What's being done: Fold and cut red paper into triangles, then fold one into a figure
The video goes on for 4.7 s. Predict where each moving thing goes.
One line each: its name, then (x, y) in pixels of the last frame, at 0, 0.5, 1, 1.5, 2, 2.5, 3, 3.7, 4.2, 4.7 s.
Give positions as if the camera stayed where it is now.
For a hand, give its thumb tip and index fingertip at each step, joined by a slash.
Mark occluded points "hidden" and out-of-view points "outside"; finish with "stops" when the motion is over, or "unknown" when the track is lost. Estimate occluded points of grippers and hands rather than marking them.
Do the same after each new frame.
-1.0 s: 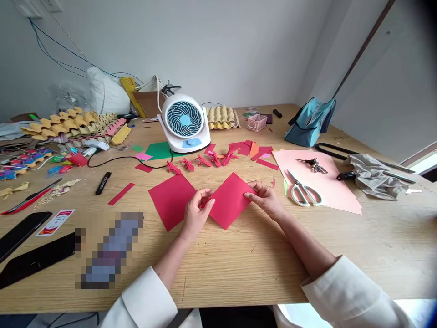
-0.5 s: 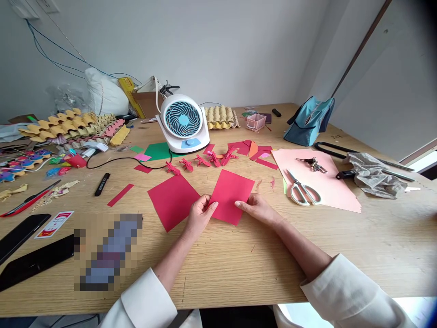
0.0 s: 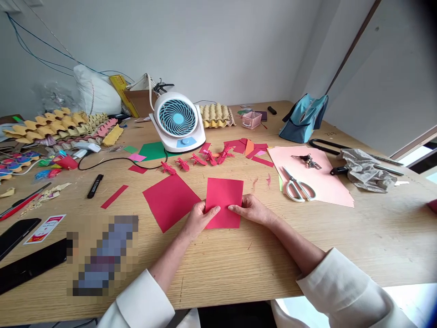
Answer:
smaller red paper square: (224, 202) (206, 192) (194, 188) (189, 187) (189, 187) (189, 188) (192, 188) (192, 187) (193, 187) (195, 183)
white-handled scissors: (295, 185) (295, 185) (276, 193) (251, 203) (216, 217) (213, 222) (216, 219) (215, 218) (218, 216) (220, 213)
left hand: (220, 207)/(219, 208) (205, 195)/(203, 192) (190, 189)/(192, 188) (185, 189)/(185, 189) (185, 189)/(186, 190) (185, 187)/(188, 190) (186, 188)/(189, 189) (187, 188)/(193, 191) stops
right hand: (229, 208)/(229, 213) (274, 178)/(274, 179) unknown

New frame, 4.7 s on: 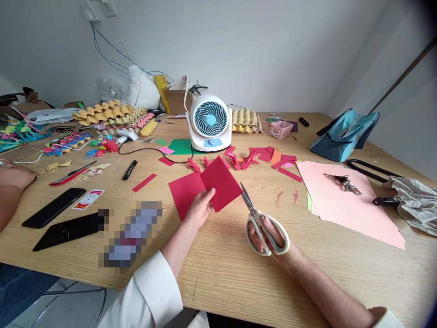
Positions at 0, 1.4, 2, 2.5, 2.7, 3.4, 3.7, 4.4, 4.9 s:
smaller red paper square: (221, 184) (226, 187) (224, 187) (231, 192) (232, 192) (232, 192) (234, 194) stops
left hand: (216, 189)/(214, 189) (221, 193)/(219, 194) (220, 193)/(219, 192) (227, 198)/(224, 201) (227, 198)/(223, 202) (227, 198)/(224, 202) (230, 200)/(228, 201) stops

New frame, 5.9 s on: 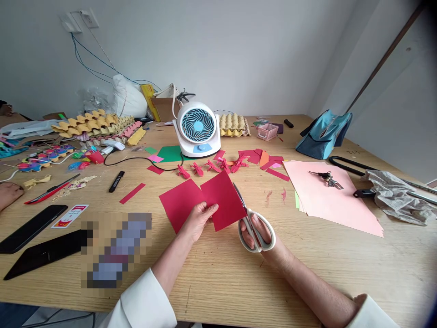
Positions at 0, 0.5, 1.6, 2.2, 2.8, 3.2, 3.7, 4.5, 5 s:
smaller red paper square: (223, 200) (222, 200) (200, 185) (215, 211) (232, 217) (231, 210) (229, 203) (202, 191) (203, 190)
white-handled scissors: (251, 220) (250, 220) (248, 219) (257, 208) (259, 205) (260, 204) (255, 208) (244, 231) (243, 232)
left hand: (219, 205)/(218, 206) (218, 205)/(218, 205) (201, 193)/(198, 194) (213, 206)/(216, 204) (215, 200)/(223, 197) (230, 214)/(228, 208) (229, 211)/(228, 206) (201, 196)/(199, 194) (203, 196)/(201, 195)
right hand: (252, 214)/(242, 230) (250, 215)/(242, 230) (246, 216)/(239, 227) (244, 213)/(248, 214) (245, 212)/(253, 211) (245, 214)/(252, 209) (244, 217)/(250, 212) (245, 227)/(237, 247) (243, 227)/(236, 248)

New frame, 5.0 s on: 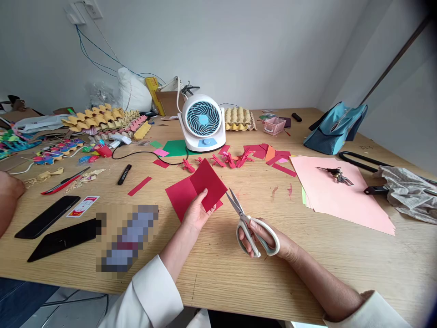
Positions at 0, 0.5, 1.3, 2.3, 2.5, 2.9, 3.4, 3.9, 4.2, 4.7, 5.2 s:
smaller red paper square: (208, 184) (212, 186) (210, 185) (205, 184) (206, 183) (209, 184) (217, 188) stops
white-handled scissors: (249, 225) (249, 222) (250, 221) (249, 223) (249, 224) (249, 223) (250, 220) (251, 219) (250, 218) (251, 219) (254, 216)
left hand: (208, 190)/(206, 189) (213, 190)/(212, 188) (212, 190)/(211, 187) (207, 189)/(206, 186) (207, 189)/(207, 186) (210, 190)/(211, 187) (217, 194)/(219, 192) (220, 195)/(221, 194) (219, 195)/(220, 195) (219, 194)/(220, 193) (215, 193)/(217, 190)
right hand: (248, 221)/(241, 241) (249, 219)/(241, 236) (248, 219)/(246, 234) (248, 221)/(243, 238) (248, 221)/(243, 238) (248, 221)/(243, 238) (249, 217)/(242, 232) (250, 216)/(245, 231) (250, 216)/(244, 230) (250, 216)/(246, 230) (252, 215)/(248, 229)

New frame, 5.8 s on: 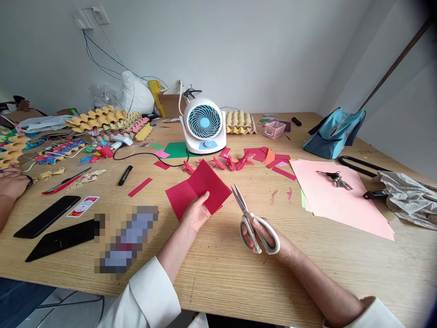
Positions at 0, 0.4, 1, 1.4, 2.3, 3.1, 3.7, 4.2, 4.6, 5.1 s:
smaller red paper square: (209, 187) (209, 187) (218, 190) (217, 189) (220, 191) (262, 184) (310, 193) stops
larger red paper sheet: (187, 200) (187, 200) (187, 200) (187, 200) (187, 200) (187, 200) (192, 200) (213, 206) (221, 221) (222, 220)
white-handled scissors: (251, 221) (250, 222) (249, 222) (248, 223) (274, 200) stops
left hand: (210, 192)/(211, 189) (210, 192)/(211, 190) (217, 196)/(218, 193) (217, 195)/(218, 193) (221, 199)/(221, 196) (231, 206)/(230, 207) (208, 197)/(208, 190) (227, 213)/(219, 196) (219, 205)/(210, 191) (220, 204)/(210, 195)
right hand: (251, 220)/(244, 235) (250, 221)/(244, 236) (248, 220)/(242, 235) (248, 223)/(242, 237) (275, 204)/(278, 203) (278, 195)/(278, 199) (325, 195)/(334, 189) (275, 198)/(273, 194) (236, 241)/(231, 223) (237, 243)/(231, 226)

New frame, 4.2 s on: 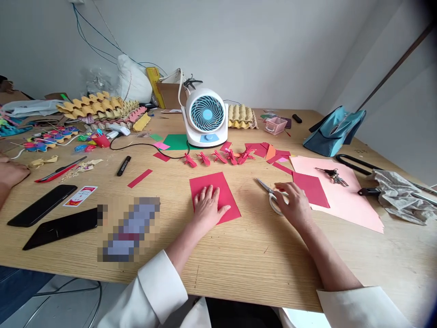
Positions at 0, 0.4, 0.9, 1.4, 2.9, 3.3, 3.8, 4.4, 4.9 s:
larger red paper sheet: (214, 199) (223, 213) (223, 212) (223, 212) (227, 200) (226, 212) (227, 201) (236, 200) (238, 197)
left hand: (228, 205)/(221, 189) (220, 198)/(212, 183) (221, 197)/(211, 188) (217, 190)/(210, 183) (209, 181)/(207, 179) (218, 187)/(215, 184) (219, 186)/(217, 184) (223, 189)/(225, 188) (227, 195)/(225, 194)
right hand: (276, 192)/(274, 188) (238, 232)/(233, 215) (239, 234)/(233, 218) (239, 234)/(233, 218) (255, 212)/(252, 194) (250, 216)/(243, 211) (247, 213)/(245, 214) (257, 197)/(260, 206) (259, 196)/(262, 205)

